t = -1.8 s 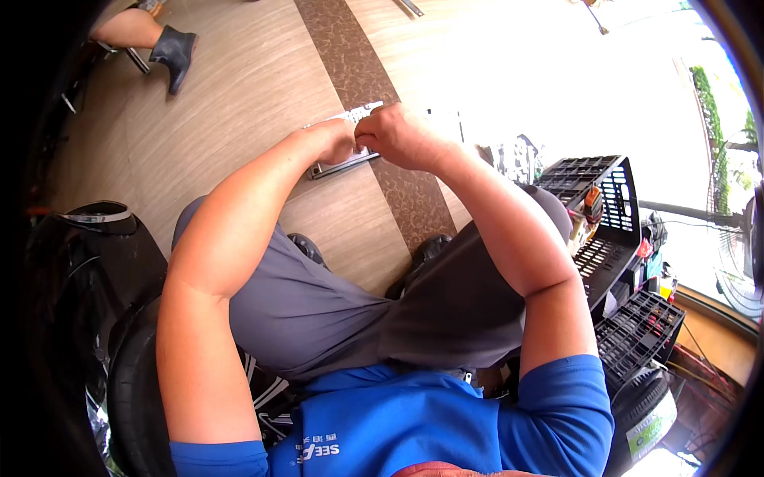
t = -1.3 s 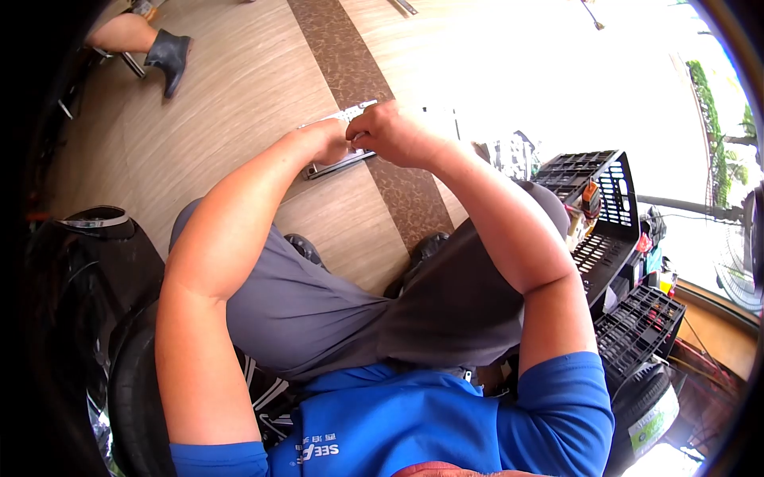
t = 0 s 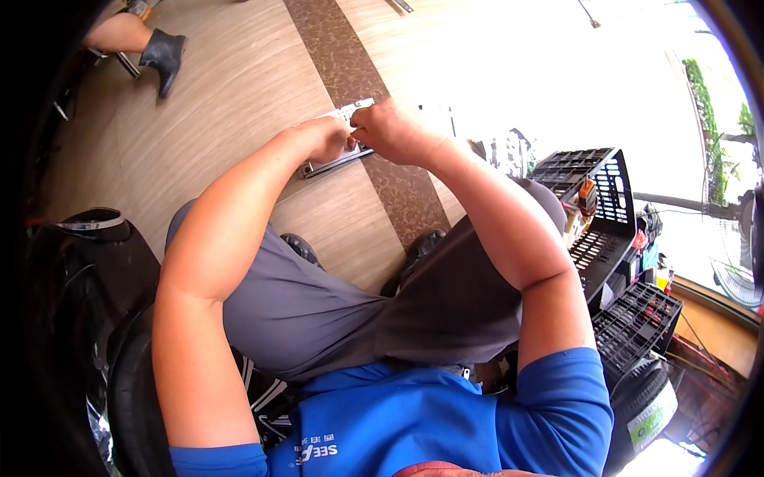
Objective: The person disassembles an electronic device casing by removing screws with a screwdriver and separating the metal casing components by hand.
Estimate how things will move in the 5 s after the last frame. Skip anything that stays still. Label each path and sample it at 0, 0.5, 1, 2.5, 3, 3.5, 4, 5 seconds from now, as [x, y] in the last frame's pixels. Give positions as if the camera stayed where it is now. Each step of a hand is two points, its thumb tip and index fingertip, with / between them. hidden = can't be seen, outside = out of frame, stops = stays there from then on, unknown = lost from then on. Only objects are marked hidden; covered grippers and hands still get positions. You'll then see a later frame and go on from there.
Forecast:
left hand: [335, 148]/[350, 150] [335, 148]/[343, 151] [341, 145]/[347, 145] [350, 147]/[351, 146] stops
right hand: [358, 139]/[366, 137] [353, 138]/[363, 134] [353, 139]/[358, 133] [350, 144]/[344, 139] [343, 143]/[349, 135] [347, 140]/[343, 138] [345, 145]/[347, 136] [354, 146]/[356, 141]

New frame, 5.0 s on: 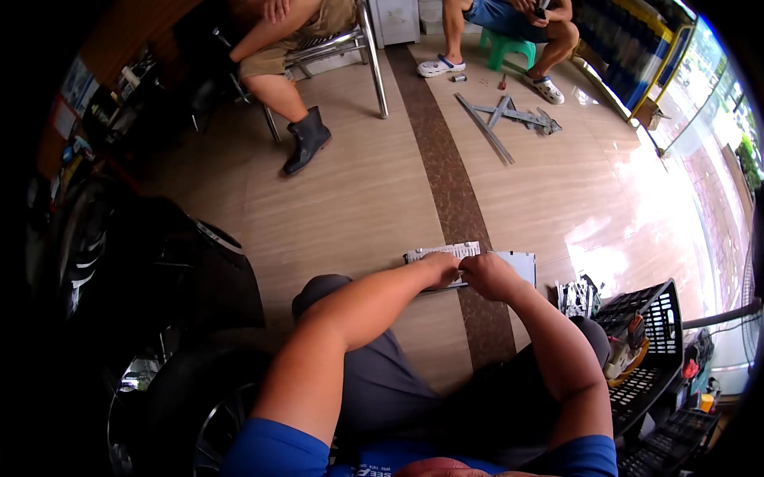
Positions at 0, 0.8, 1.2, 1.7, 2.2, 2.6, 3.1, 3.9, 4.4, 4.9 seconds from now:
right hand: [463, 275]/[464, 272] [475, 269]/[480, 266] [471, 270]/[475, 268] [472, 269]/[473, 270] [473, 272]/[462, 266] [469, 271]/[470, 268] [478, 267]/[477, 268] [472, 269]/[470, 270] [477, 270]/[472, 270] [478, 269]/[473, 269]

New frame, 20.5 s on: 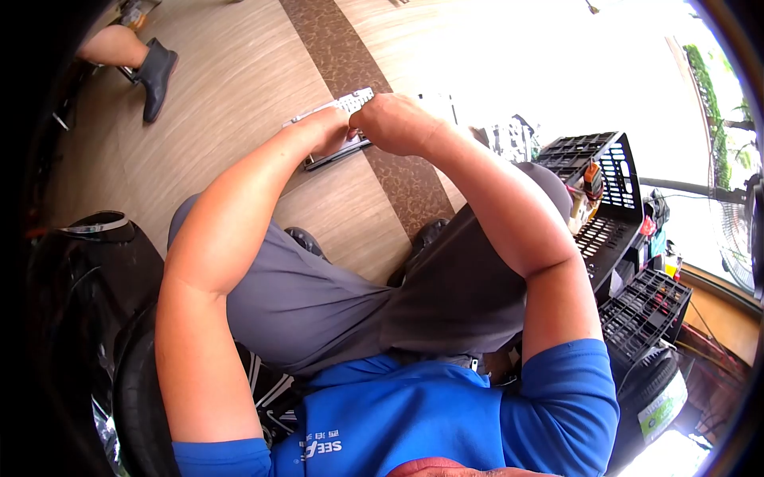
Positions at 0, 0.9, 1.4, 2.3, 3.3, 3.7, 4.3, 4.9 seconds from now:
right hand: [371, 127]/[363, 131] [361, 125]/[355, 127] [358, 129]/[363, 127] [365, 128]/[363, 131] [369, 133]/[363, 134] [376, 129]/[375, 130] [383, 126]/[381, 124] [384, 128]/[380, 126]

